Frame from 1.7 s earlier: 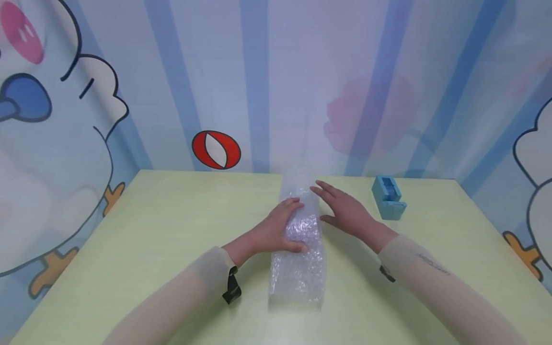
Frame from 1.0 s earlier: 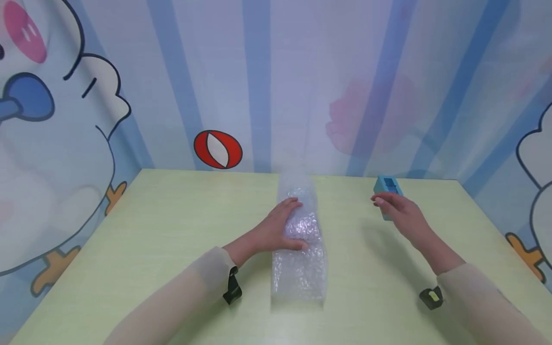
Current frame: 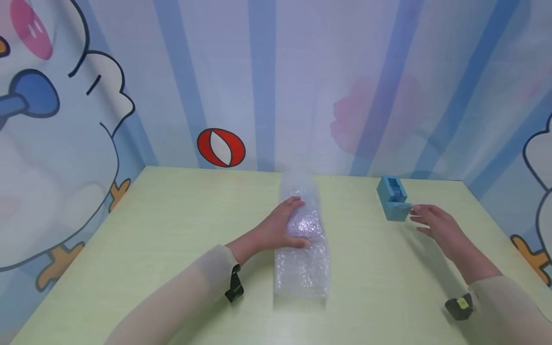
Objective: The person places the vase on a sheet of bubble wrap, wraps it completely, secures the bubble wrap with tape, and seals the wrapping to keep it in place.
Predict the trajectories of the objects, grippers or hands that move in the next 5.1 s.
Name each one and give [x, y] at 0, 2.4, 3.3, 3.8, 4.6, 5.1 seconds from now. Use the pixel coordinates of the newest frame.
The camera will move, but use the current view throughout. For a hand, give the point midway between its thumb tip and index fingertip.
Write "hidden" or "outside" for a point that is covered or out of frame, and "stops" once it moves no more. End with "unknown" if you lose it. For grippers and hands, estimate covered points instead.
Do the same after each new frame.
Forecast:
piece of clear tape: hidden [396, 219] [342, 218] [326, 212] [312, 208] [310, 212]
right hand: [403, 204] [385, 219] [337, 215] [323, 209] [311, 207] [309, 212]

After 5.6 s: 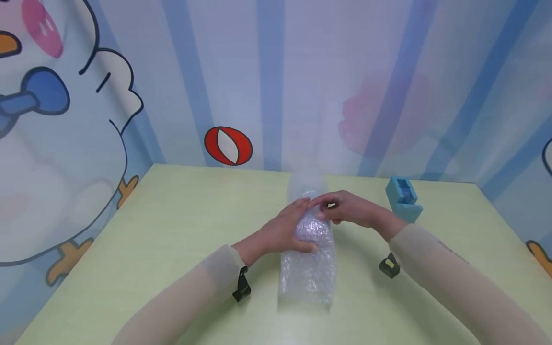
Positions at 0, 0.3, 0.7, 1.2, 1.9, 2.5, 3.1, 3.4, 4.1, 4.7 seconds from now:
left hand: [310, 220] [311, 218] [312, 218] [310, 217] [309, 216] [307, 214] [307, 213] [307, 213] [305, 210] [295, 215]
right hand: [310, 209] [313, 211] [311, 211] [311, 209] [314, 209] [314, 207] [315, 207] [315, 207] [319, 210] [322, 216]

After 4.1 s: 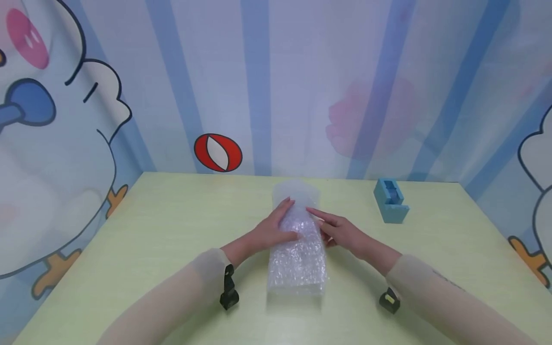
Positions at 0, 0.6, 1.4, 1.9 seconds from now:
bubble-wrapped vase: [298, 238] [297, 238] [299, 236] [300, 223]
right hand: [309, 213] [312, 219] [310, 225] [312, 215]

